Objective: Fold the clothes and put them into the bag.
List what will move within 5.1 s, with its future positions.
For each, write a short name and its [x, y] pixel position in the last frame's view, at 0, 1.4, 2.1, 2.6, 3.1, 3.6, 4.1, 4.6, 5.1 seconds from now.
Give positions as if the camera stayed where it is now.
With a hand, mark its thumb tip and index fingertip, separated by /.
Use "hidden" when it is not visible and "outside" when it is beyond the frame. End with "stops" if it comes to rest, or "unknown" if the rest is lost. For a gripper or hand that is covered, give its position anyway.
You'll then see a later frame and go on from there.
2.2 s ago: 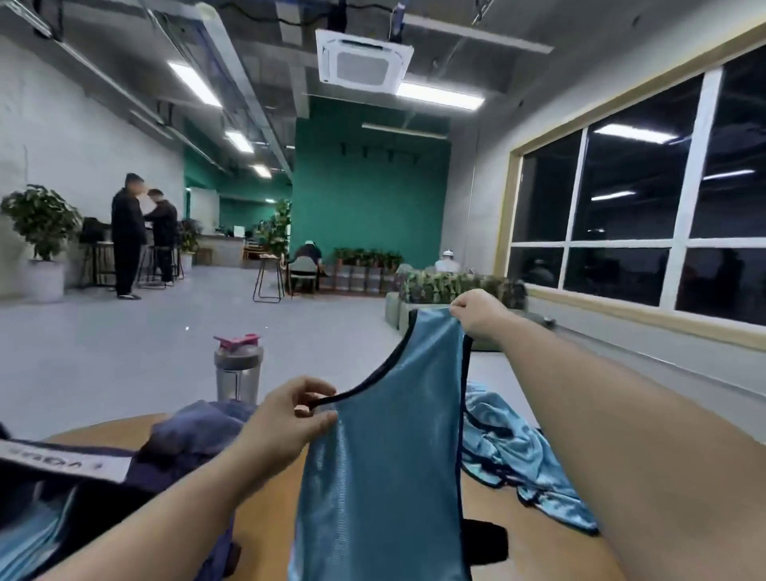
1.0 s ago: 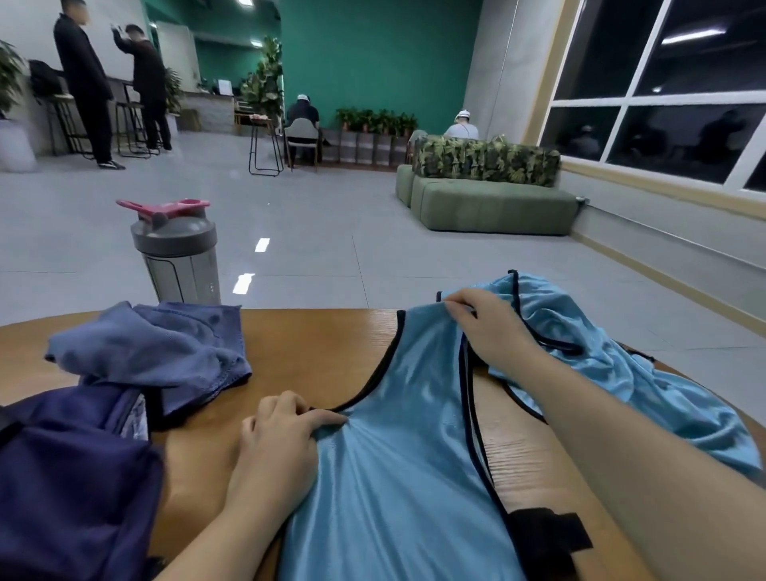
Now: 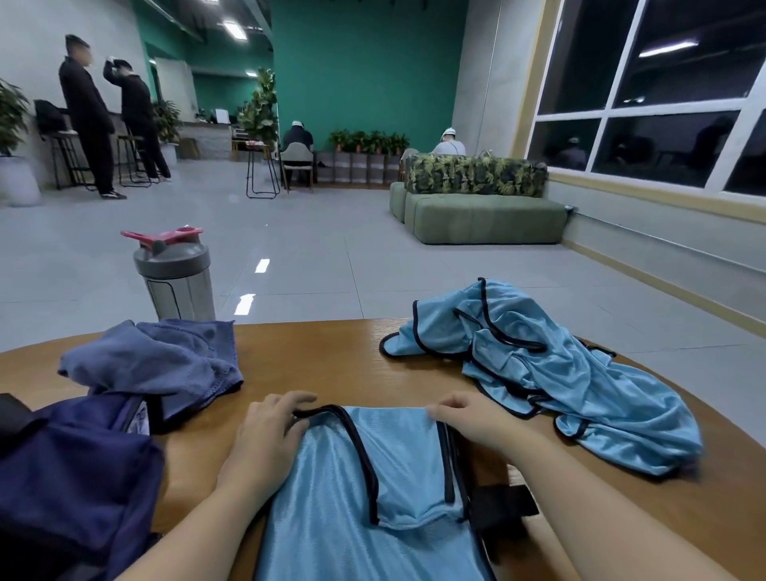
light blue sports vest with black trim: [377, 497] [409, 503] outside outside outside outside outside outside outside
left hand: [307, 414]/[320, 394] [312, 388]/[328, 388] outside outside [392, 497]/[397, 461] [380, 527]/[349, 517] [347, 455]/[321, 454] outside outside
right hand: [421, 407]/[430, 413] [461, 391]/[458, 383] [563, 528]/[529, 519] outside [451, 499]/[439, 474] [489, 540]/[507, 527] [476, 452]/[480, 441] outside outside

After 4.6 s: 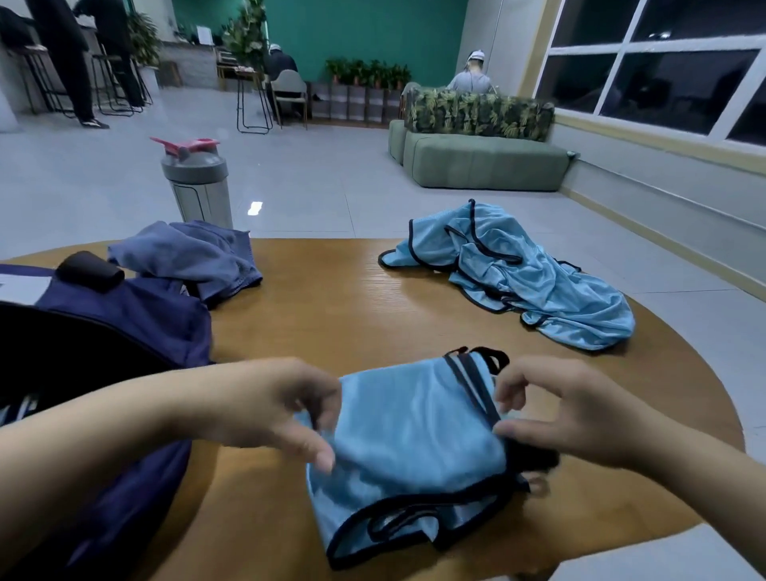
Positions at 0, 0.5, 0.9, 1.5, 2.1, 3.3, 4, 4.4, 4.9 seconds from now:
light blue sports vest with black trim: [413, 449] [396, 464] [369, 470] [365, 425] [354, 466] outside outside outside hidden
left hand: [341, 462]/[326, 434] [367, 411]/[386, 412] [276, 477]/[347, 451] [320, 388]/[315, 427] [343, 436]/[335, 404] outside [18, 363]/outside [158, 336]/[127, 293] [328, 352]/[316, 316]
right hand: [492, 427]/[494, 402] [459, 435]/[413, 424] [459, 503]/[412, 479] [433, 390]/[429, 412] [367, 460]/[359, 323] outside outside/[12, 233] [187, 330]/[179, 325] [475, 319]/[480, 292]

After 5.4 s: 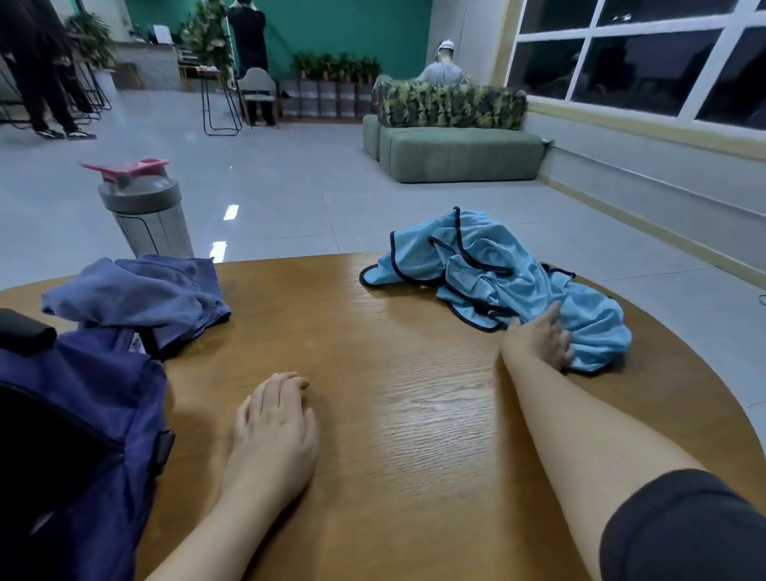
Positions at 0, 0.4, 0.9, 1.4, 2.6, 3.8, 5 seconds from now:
light blue sports vest with black trim: [551, 305] [498, 333] [455, 401] [383, 473] outside outside hidden
left hand: [305, 393]/[306, 365] [315, 393]/[310, 361] [348, 422]/[347, 373] [297, 459]/[306, 412] [307, 572]/[286, 429] [189, 441]/[146, 373] [398, 557]/[380, 468]
right hand: [522, 319]/[561, 309] [427, 370]/[437, 369] [396, 403]/[408, 374] [412, 402]/[421, 367] [414, 399]/[401, 416] [383, 403]/[397, 364] [410, 401]/[395, 355]

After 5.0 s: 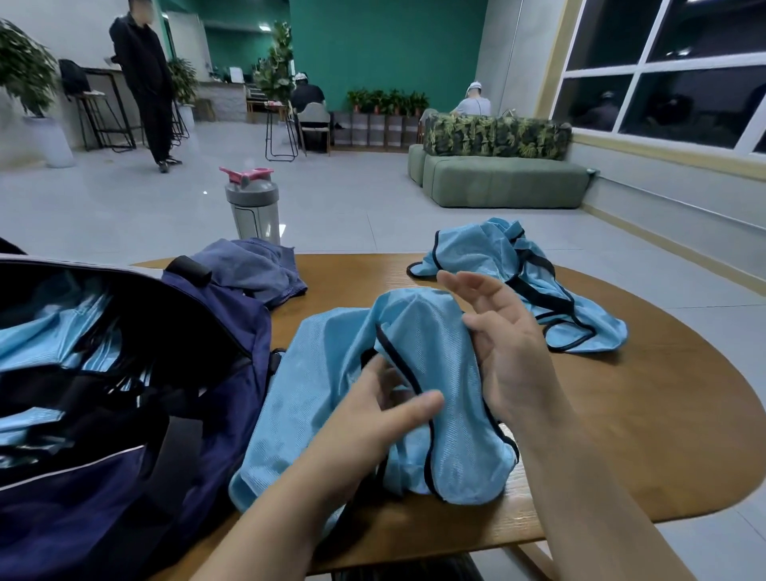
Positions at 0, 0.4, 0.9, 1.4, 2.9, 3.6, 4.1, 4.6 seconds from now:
light blue sports vest with black trim: [383, 395] [389, 395] [387, 402] [385, 427] [372, 384] [384, 397] [393, 405] [361, 382]
left hand: [449, 398]/[436, 361] [388, 319]/[398, 284] [380, 259]/[396, 294] [386, 360]/[395, 331] [250, 325]/[273, 276] [256, 280]/[290, 262] [469, 375]/[433, 348] [291, 271]/[308, 276]
right hand: [458, 319]/[451, 282] [410, 319]/[416, 321] [446, 285]/[440, 267] [409, 370]/[397, 325] [459, 360]/[467, 324] [444, 384]/[456, 347] [425, 309]/[422, 324] [444, 392]/[433, 359]

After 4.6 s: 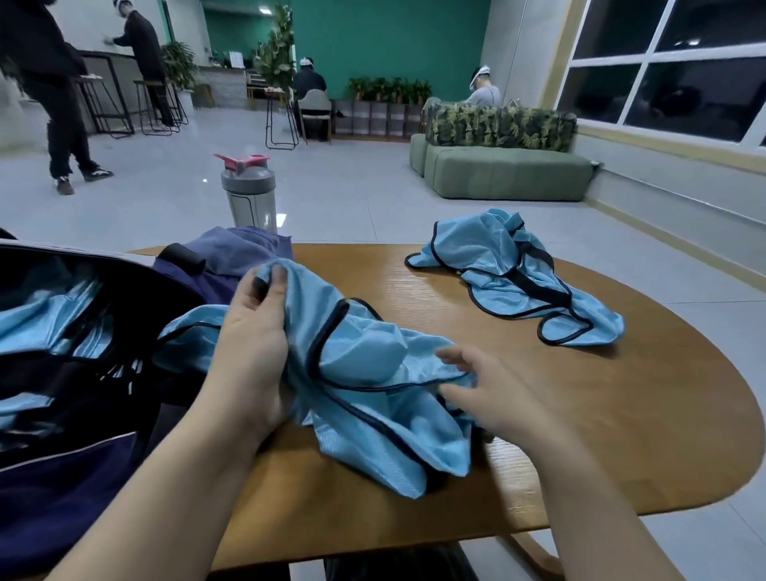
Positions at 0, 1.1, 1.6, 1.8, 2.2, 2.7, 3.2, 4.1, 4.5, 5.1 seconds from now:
light blue sports vest with black trim: [353, 371] [340, 403] [345, 395] [355, 381] [372, 393] [355, 389] [371, 394] [383, 417] [390, 424] [378, 420]
left hand: [282, 259]/[299, 264] [341, 372]/[368, 358] [294, 289]/[354, 301] [273, 283]/[343, 301] [358, 365]/[398, 383] [319, 336]/[358, 338] [344, 333]/[371, 328] [406, 388]/[399, 408] [377, 397]/[407, 397] [394, 384]/[400, 393]
right hand: [437, 383]/[426, 350] [387, 366]/[373, 356] [414, 329]/[411, 346] [432, 319]/[424, 309] [441, 366]/[423, 260] [435, 358]/[447, 265] [442, 345]/[429, 297] [449, 325]/[458, 349] [455, 332]/[459, 357] [460, 344]/[462, 361]

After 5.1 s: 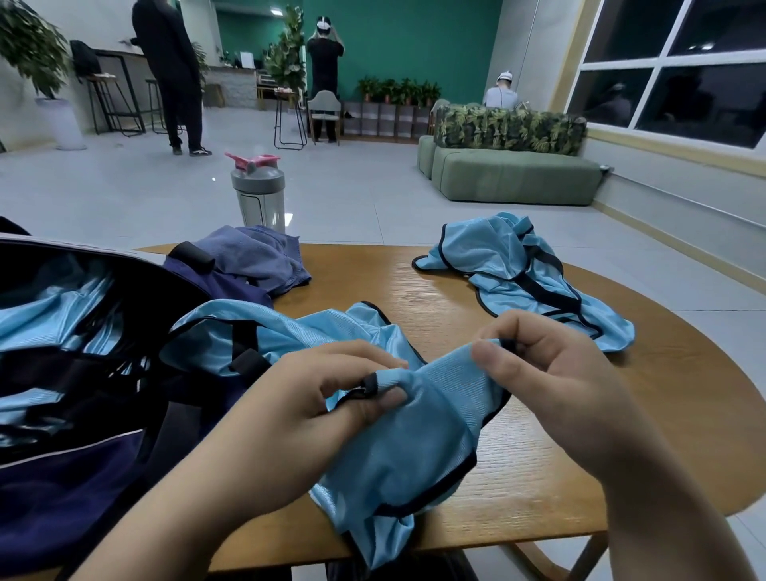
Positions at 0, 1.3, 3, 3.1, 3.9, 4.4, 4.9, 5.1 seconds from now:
light blue sports vest with black trim: [389, 425] [395, 402] [389, 387] [392, 388] [369, 374] [381, 382] [380, 366] [380, 324]
left hand: [407, 390]/[412, 399] [303, 278]/[332, 286] unknown
right hand: [474, 350]/[475, 367] [547, 293]/[558, 275] [373, 343]/[376, 365] [407, 358]/[379, 352] [419, 347]/[401, 343] [479, 356]/[435, 345] [454, 327]/[435, 288] [471, 174]/[440, 169]

